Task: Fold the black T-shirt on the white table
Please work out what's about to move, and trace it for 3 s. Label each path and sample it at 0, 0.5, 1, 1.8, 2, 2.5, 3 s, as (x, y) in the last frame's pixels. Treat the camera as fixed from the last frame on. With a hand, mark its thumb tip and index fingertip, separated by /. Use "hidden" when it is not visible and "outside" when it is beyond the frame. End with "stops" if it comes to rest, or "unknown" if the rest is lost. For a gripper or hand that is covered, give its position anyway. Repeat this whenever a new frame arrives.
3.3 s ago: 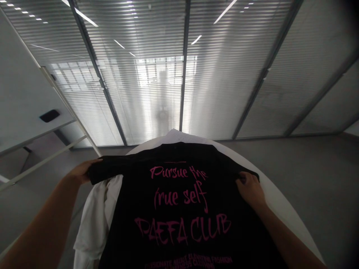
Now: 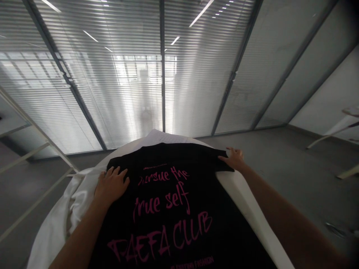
right hand: (221, 156)/(228, 149) (224, 150)/(226, 148) (221, 155)/(223, 156) (191, 140)/(189, 129) (176, 159)/(169, 150) (188, 161)/(188, 152) (203, 163)/(204, 160)

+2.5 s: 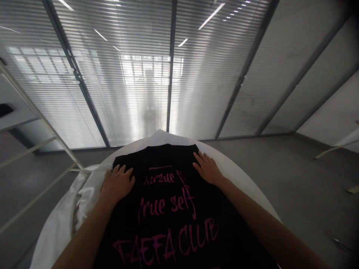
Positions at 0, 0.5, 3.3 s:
black T-shirt with pink lettering: (168, 209) (170, 213) (135, 232)
right hand: (194, 164)/(194, 154) (210, 167)/(210, 163) (171, 263)/(162, 246)

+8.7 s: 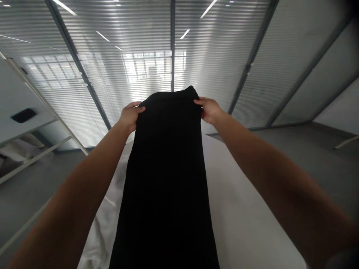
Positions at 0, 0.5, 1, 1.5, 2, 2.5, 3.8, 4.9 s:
black T-shirt with pink lettering: (167, 185) (171, 183) (170, 181) (174, 193) (172, 202) (172, 203) (172, 199) (178, 236)
left hand: (146, 109)/(142, 104) (153, 125)/(151, 119) (153, 130)/(154, 126) (146, 155)/(155, 149) (148, 173)/(152, 168) (149, 174)/(153, 170) (156, 147)/(154, 149) (140, 238)/(147, 209)
right hand: (193, 102)/(193, 100) (188, 118)/(188, 115) (185, 125)/(185, 121) (192, 146)/(189, 148) (197, 172)/(189, 172) (197, 175)/(191, 172) (182, 146)/(185, 147) (220, 214)/(218, 208)

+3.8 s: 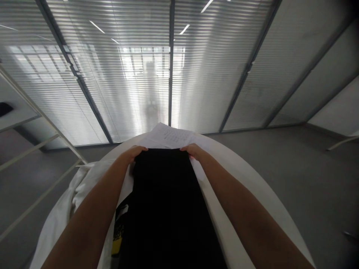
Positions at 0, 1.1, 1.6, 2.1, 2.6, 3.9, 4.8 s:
black T-shirt with pink lettering: (167, 209) outside outside outside (171, 231) (171, 233) outside
left hand: (150, 150)/(148, 153) outside/(134, 236) outside/(147, 250) (147, 211)/(138, 201) (144, 178)/(141, 170) (152, 176)/(151, 175) outside
right hand: (180, 149)/(182, 149) (227, 247)/(224, 236) (222, 249)/(217, 248) (197, 200)/(195, 196) (200, 179)/(201, 174) (198, 187)/(196, 179) outside

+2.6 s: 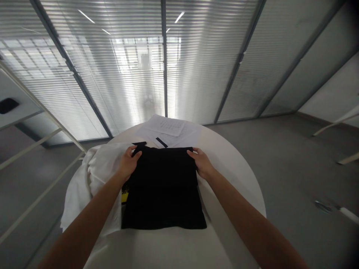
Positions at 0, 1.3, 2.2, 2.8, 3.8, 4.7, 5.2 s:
black T-shirt with pink lettering: (164, 188) (164, 189) (165, 220) (163, 229) (175, 186) (166, 193) (166, 193)
left hand: (143, 152)/(140, 148) (149, 152)/(148, 153) (115, 236)/(130, 226) (156, 194)/(153, 188) (143, 163)/(150, 171) (155, 179)/(157, 173) (154, 180)/(156, 174)
right hand: (187, 152)/(188, 150) (185, 157)/(184, 154) (210, 222)/(212, 236) (188, 203)/(187, 201) (185, 167)/(178, 166) (179, 175)/(180, 177) (183, 171)/(185, 178)

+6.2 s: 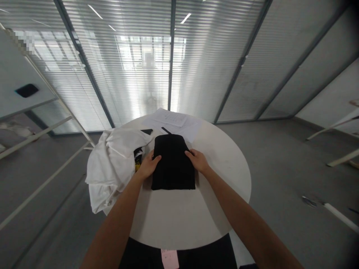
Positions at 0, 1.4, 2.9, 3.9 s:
black T-shirt with pink lettering: (173, 163) (175, 162) (224, 153) (224, 153)
left hand: (161, 155)/(162, 150) (159, 152)/(161, 148) (161, 158)/(163, 158) (126, 151)/(125, 141)
right hand: (186, 151)/(187, 155) (183, 147)/(183, 145) (183, 146)/(182, 141) (178, 156)/(177, 150)

